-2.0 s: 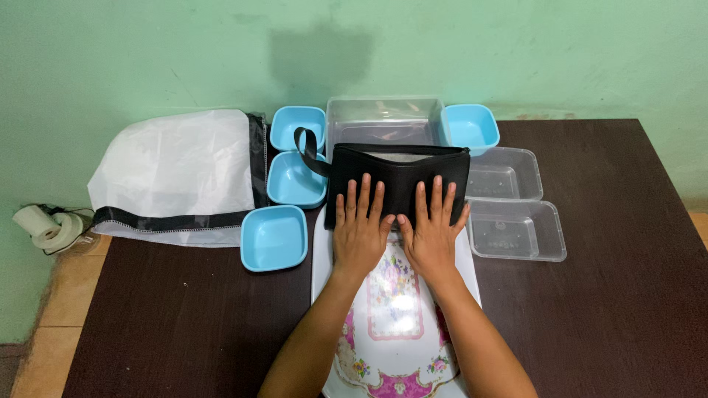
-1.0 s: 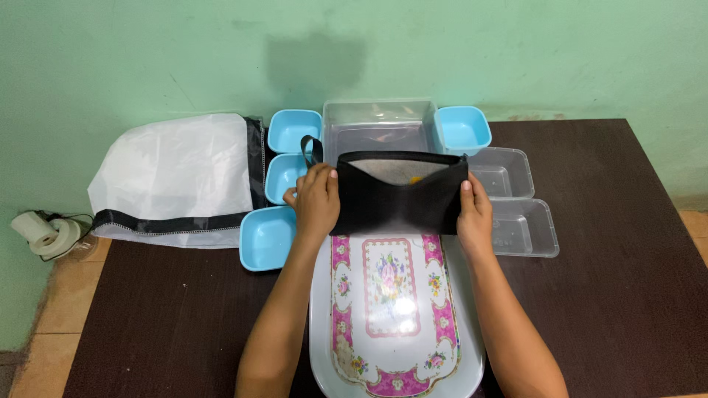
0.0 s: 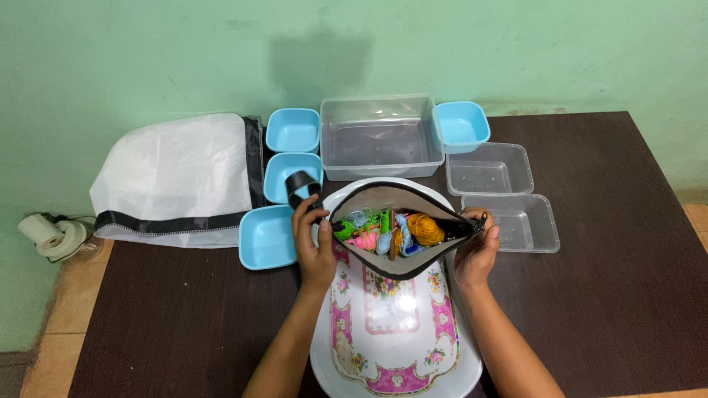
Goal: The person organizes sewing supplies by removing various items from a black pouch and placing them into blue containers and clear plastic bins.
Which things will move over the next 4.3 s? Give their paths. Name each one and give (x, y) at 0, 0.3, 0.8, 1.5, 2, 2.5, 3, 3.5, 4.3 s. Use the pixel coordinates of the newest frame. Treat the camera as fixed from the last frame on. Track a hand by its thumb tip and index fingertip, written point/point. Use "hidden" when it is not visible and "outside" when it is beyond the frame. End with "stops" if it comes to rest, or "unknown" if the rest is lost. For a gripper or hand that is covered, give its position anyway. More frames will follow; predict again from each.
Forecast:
black zip pouch: (398, 229) (396, 225) (393, 222) (356, 264) (354, 264) (367, 252) (383, 233) (397, 219) (368, 233)
left hand: (326, 221)/(327, 214) (329, 233)/(326, 226) (328, 230)/(328, 219) (273, 217)/(280, 207) (291, 184)/(302, 188) (330, 174)/(332, 148) (336, 168)/(317, 142) (345, 161)/(327, 144) (295, 161)/(287, 147)
right hand: (500, 228)/(466, 220) (476, 224)/(480, 205) (446, 252)/(449, 241) (415, 278)/(417, 279) (410, 274)/(393, 271) (411, 279)/(388, 276) (463, 262)/(436, 239) (463, 291)/(442, 278) (447, 291)/(424, 235)

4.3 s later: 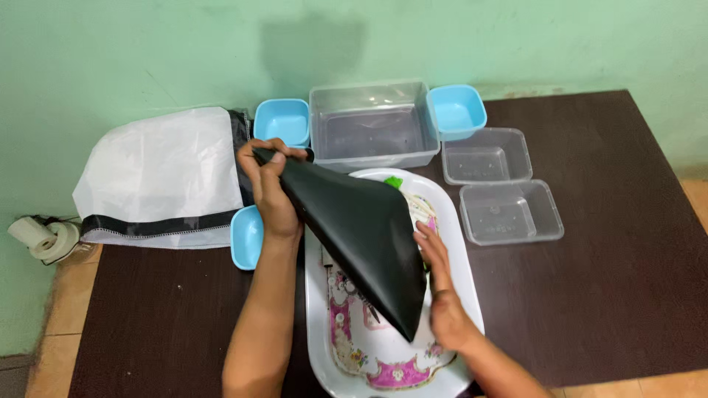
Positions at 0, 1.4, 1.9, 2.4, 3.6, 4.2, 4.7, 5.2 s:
black zip pouch: (360, 234) (354, 227) (351, 228) (360, 225) (355, 249) (346, 243) (343, 246) (338, 228)
left hand: (279, 159)/(270, 144) (269, 148)/(294, 139) (261, 152)/(281, 138) (259, 149)/(270, 132) (288, 152)/(287, 130) (265, 148)/(287, 141) (258, 149)/(280, 142) (249, 138)/(259, 134)
right hand: (443, 296)/(419, 234) (373, 302)/(348, 288) (384, 297)/(374, 284) (385, 277)/(417, 273) (419, 267)/(405, 247) (361, 309)/(351, 300) (366, 313)/(349, 298) (374, 297)/(363, 279)

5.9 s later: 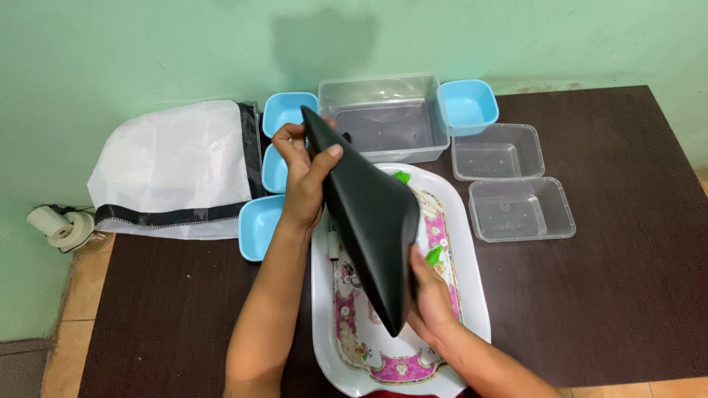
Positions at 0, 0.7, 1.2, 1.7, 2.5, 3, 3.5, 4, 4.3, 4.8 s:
black zip pouch: (368, 219) (373, 193) (356, 184) (391, 169) (144, 216) (141, 290) (171, 298) (159, 287) stops
white bag with black trim: (174, 169) (174, 169) (174, 169) (174, 169) (174, 169) (174, 169) (175, 187) (171, 172) stops
left hand: (336, 148)/(303, 122) (331, 155)/(321, 112) (304, 155)/(311, 131) (277, 146)/(271, 120) (35, 230)/outside (51, 294)/(15, 275) (146, 266)/(114, 260) (276, 207)/(268, 194) (348, 189)/(348, 181) (364, 199)/(358, 192)
right hand: (418, 251)/(393, 246) (428, 232)/(414, 218) (426, 237)/(427, 217) (480, 154)/(501, 128) (197, 173)/(184, 155) (174, 255)/(169, 242) (196, 249)/(193, 240) (310, 181)/(308, 173) (401, 196)/(399, 188) (412, 210)/(408, 199)

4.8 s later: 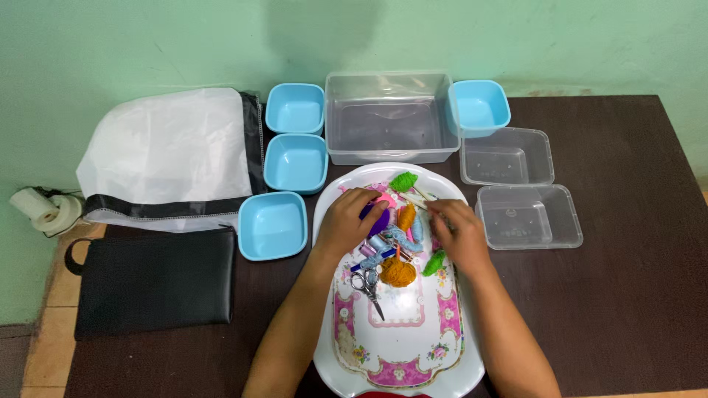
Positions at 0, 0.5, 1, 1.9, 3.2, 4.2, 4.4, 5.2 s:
pale blue thread spool: (379, 244) (379, 244) (378, 243) (411, 216) (399, 210) hidden hidden (295, 110)
left hand: (385, 205)/(378, 196) (382, 206)/(378, 199) (353, 198)/(363, 186) (381, 216)/(380, 196) (383, 216)/(383, 199) (290, 114)/(288, 105) (287, 114)/(286, 113) (269, 115)/(262, 116)
right hand: (433, 217)/(429, 206) (411, 239)/(403, 227) (387, 251)/(380, 239) (415, 225)/(415, 209) (397, 224)/(401, 201) (306, 109)/(302, 101) (310, 109)/(304, 113) (303, 122)/(306, 120)

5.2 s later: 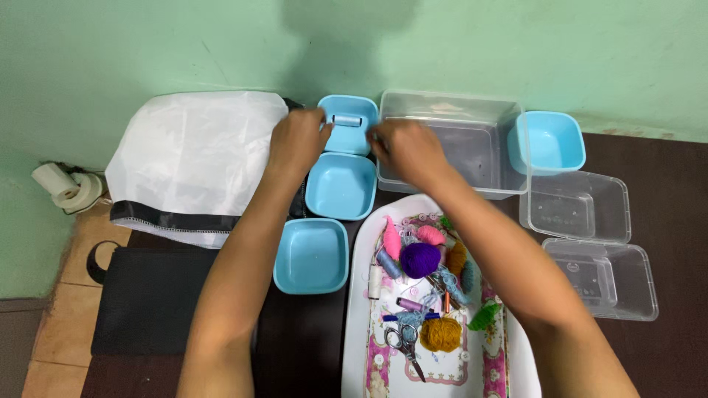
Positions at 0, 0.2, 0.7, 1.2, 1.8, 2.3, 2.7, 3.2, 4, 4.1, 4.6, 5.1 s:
periwinkle blue thread spool: (388, 263) (388, 263) (388, 263) (388, 263) (394, 269) (398, 273) (421, 267) (447, 256) (477, 261) (500, 254) (606, 156) (583, 149)
left hand: (330, 125)/(321, 124) (323, 162)/(310, 160) (307, 168)/(301, 166) (318, 161)/(310, 158) (394, 266)/(406, 252) (397, 242)/(407, 231) (407, 245)/(412, 230) (430, 265)/(434, 244) (470, 279)/(472, 247) (497, 269)/(499, 239) (594, 164)/(592, 152) (554, 133)/(548, 138)
right hand: (370, 141)/(372, 138) (368, 200)/(373, 189) (358, 214)/(365, 204) (379, 216)/(381, 203) (401, 286)/(405, 271) (404, 292)/(408, 275) (425, 289)/(435, 264) (455, 279)/(470, 262) (493, 284)/(500, 265) (515, 275)/(523, 253) (623, 167)/(626, 151) (572, 152)/(571, 150)

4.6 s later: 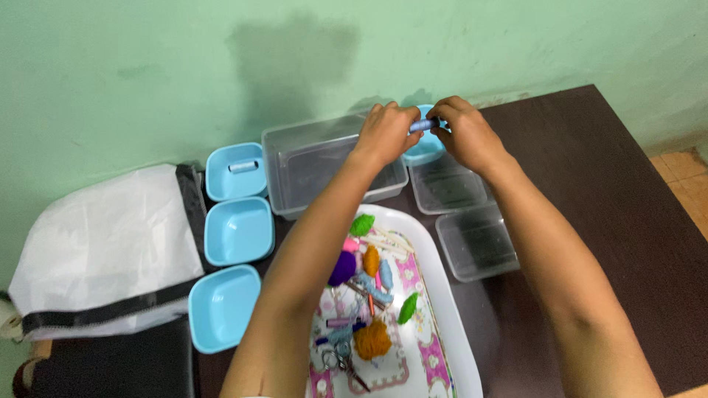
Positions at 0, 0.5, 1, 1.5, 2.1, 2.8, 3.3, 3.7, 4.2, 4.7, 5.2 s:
periwinkle blue thread spool: (424, 125) (414, 124) (406, 123) (399, 122) stops
lilac pink thread spool: (340, 322) (340, 322) (340, 322) (340, 322) (340, 322) (330, 313) (316, 285) (308, 272) (274, 245) hidden hidden
left hand: (419, 135)/(414, 126) (407, 116)/(407, 122) (406, 114)/(407, 120) (399, 119)/(398, 119) (319, 264)/(319, 255) (315, 329)/(321, 308) (303, 306)/(305, 286) (295, 290)/(293, 271) (256, 262)/(252, 247) (214, 215)/(216, 216) (219, 215)/(222, 221)
right hand: (434, 130)/(429, 117) (426, 126)/(426, 125) (426, 117)/(427, 120) (420, 115)/(419, 107) (340, 274)/(337, 266) (335, 298)/(326, 290) (327, 294)/(320, 280) (320, 288)/(315, 272) (282, 260)/(275, 244) (238, 217)/(234, 214) (242, 216)/(247, 217)

